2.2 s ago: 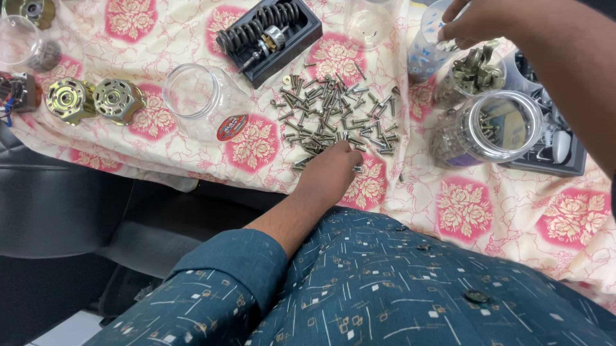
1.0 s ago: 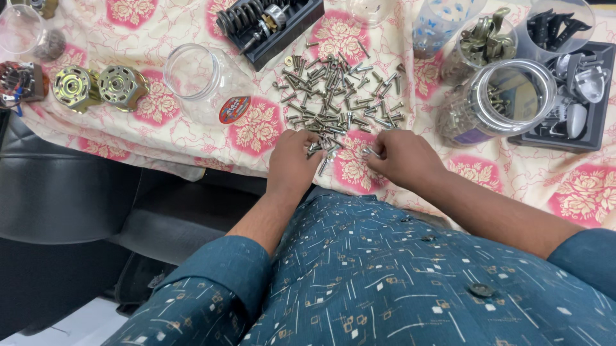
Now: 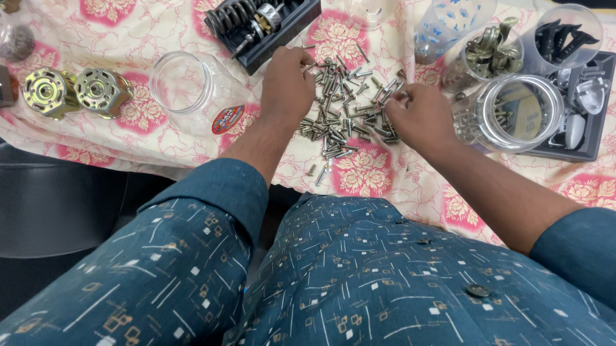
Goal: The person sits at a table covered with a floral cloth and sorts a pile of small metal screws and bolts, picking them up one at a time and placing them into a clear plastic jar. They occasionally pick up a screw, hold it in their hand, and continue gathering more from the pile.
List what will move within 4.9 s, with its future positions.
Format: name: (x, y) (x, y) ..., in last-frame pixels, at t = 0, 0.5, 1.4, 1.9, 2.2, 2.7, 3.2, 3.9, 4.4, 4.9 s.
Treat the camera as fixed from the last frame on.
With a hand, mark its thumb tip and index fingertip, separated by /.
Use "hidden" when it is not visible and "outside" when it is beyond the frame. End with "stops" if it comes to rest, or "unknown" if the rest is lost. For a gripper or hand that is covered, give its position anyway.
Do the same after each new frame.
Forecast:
small bunch of metal screws: (397, 95) (388, 84) (361, 85) (370, 98) (375, 106) (388, 111) (397, 113) hidden hidden hidden
left hand: (307, 75)/(307, 63) (319, 67)/(318, 54) (321, 90)/(305, 84) (343, 74)/(332, 71) (335, 72)/(331, 68) (344, 83)/(339, 76) (373, 83)/(371, 80) (327, 87)/(320, 86) (321, 91)/(318, 85) (312, 90)/(312, 84)
right hand: (394, 107)/(398, 103) (382, 94)/(391, 91) (346, 89)/(348, 90) (364, 63)/(344, 78) (400, 70)/(357, 85) (431, 66)/(370, 86) (406, 81)/(391, 98) (531, 61)/(532, 63) (372, 100)/(374, 87) (387, 93)/(392, 84)

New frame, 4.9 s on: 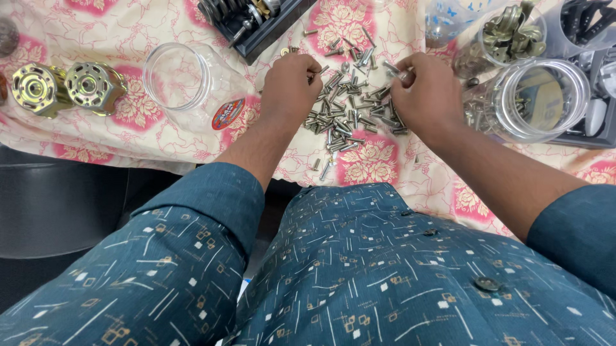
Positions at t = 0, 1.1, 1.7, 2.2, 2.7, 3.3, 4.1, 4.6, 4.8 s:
handful of metal screws: (402, 75) (396, 95) (401, 87) (396, 99) (418, 116) (395, 132) (398, 138) (416, 154) (420, 146)
left hand: (316, 78)/(316, 72) (304, 46)/(308, 52) (315, 60)/(307, 55) (311, 84)/(311, 83) (356, 93)/(355, 88) (334, 133)/(329, 117) (345, 111)/(339, 97) (403, 131)/(397, 114) (389, 119)/(389, 109)
right hand: (396, 80)/(402, 71) (379, 107)/(384, 101) (386, 91)/(393, 87) (377, 106)/(380, 106) (395, 117)/(404, 133) (378, 138)/(387, 135) (375, 139)/(376, 148) (407, 128)/(403, 142) (409, 133)/(406, 141)

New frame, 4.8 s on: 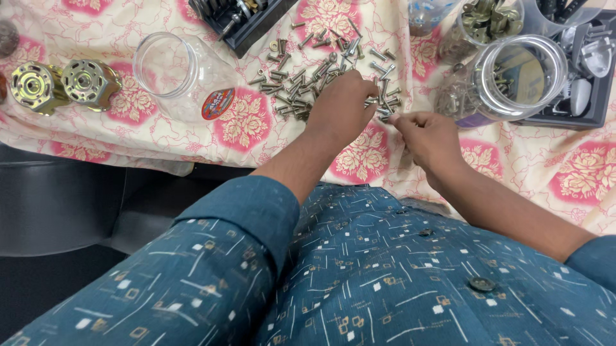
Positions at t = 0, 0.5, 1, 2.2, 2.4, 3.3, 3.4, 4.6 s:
handful of metal screws: (407, 131) (416, 110) (414, 130) (489, 67) (505, 53) hidden hidden hidden
left hand: (374, 104)/(373, 95) (369, 102)/(364, 94) (374, 88)/(369, 74) (336, 100)/(333, 92) (305, 89)/(304, 84) (308, 124)/(304, 118) (302, 120)/(297, 116) (329, 117)/(330, 116)
right hand: (396, 119)/(394, 128) (399, 100)/(404, 112) (417, 116)/(398, 112) (392, 63)/(384, 83) (506, 26)/(501, 52) (333, 139)/(332, 129) (330, 133)/(334, 126) (369, 116)/(361, 123)

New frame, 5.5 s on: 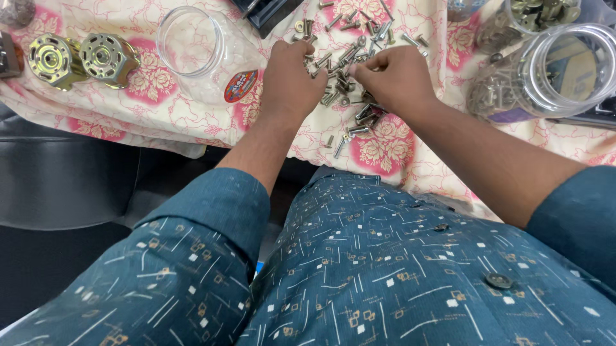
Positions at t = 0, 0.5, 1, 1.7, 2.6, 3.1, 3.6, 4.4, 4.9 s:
handful of metal screws: hidden hidden (390, 83) (404, 73) (416, 100) (417, 108) (433, 101) (495, 94) (448, 86)
left hand: (325, 70)/(311, 49) (321, 77)/(315, 64) (324, 71)/(323, 63) (403, 80)/(418, 36) (325, 102)/(315, 61) (309, 91)/(316, 66) (314, 90)/(318, 74) (318, 87)/(320, 71) (451, 82)/(464, 56)
right hand: (354, 70)/(363, 76) (356, 50)/(358, 69) (390, 56)/(376, 70) (408, 42)/(393, 56) (426, 67)/(394, 76) (432, 71)/(395, 88) (451, 59)/(413, 77) (521, 48)/(482, 65) (474, 40)/(442, 45)

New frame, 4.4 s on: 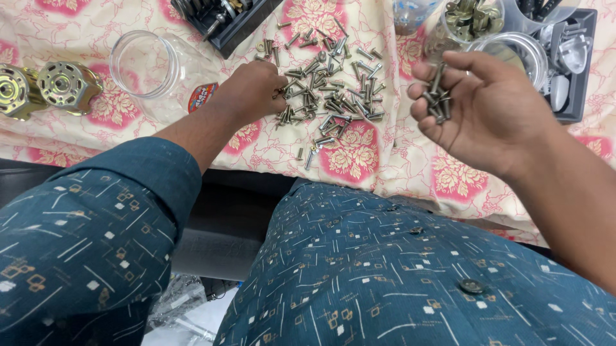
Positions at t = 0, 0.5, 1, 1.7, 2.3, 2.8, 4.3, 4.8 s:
handful of metal screws: (436, 99) (395, 94) (512, 75) hidden hidden hidden hidden hidden
handful of metal screws: hidden hidden hidden hidden hidden hidden (364, 104) (350, 102)
left hand: (281, 102)/(282, 87) (394, 91)/(401, 66) (339, 46)/(338, 36) (296, 128)/(277, 95) (295, 116)/(292, 103) (285, 119)/(280, 105) (289, 107)/(283, 100) (307, 91)/(292, 78)
right hand: (452, 57)/(421, 74) (412, 52)/(384, 58) (589, 37)/(515, 47) (602, 28)/(572, 24) (355, 98)/(349, 100) (304, 92)/(305, 85) (371, 86)/(351, 98) (334, 78)/(334, 94)

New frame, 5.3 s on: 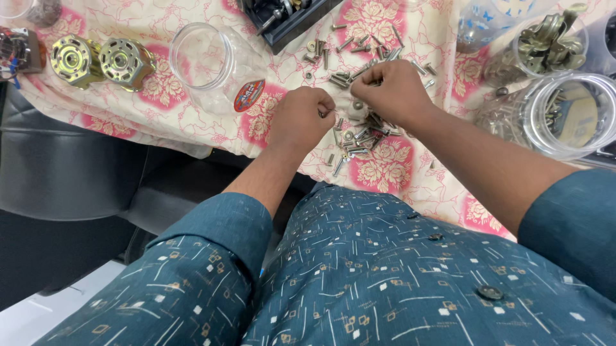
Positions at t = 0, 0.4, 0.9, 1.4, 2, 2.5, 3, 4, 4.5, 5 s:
handful of metal screws: (387, 112) (380, 105) (398, 121) (365, 131) (396, 125) (362, 145) (408, 134) (457, 153) (503, 143) (568, 111)
left hand: (331, 115)/(329, 109) (364, 89)/(359, 64) (333, 116)/(322, 116) (338, 129)/(321, 126) (319, 74)/(321, 78) (312, 72)/(302, 103) (334, 71)/(315, 82) (327, 95)/(324, 85) (352, 104)/(339, 92) (467, 91)/(455, 84)
right hand: (359, 89)/(359, 93) (382, 83)/(377, 98) (386, 105)/(372, 107) (353, 145)/(355, 135) (398, 97)/(391, 119) (353, 153)/(351, 147) (417, 116)/(402, 129) (462, 122)/(461, 143) (506, 108)/(499, 128) (604, 88)/(593, 78)

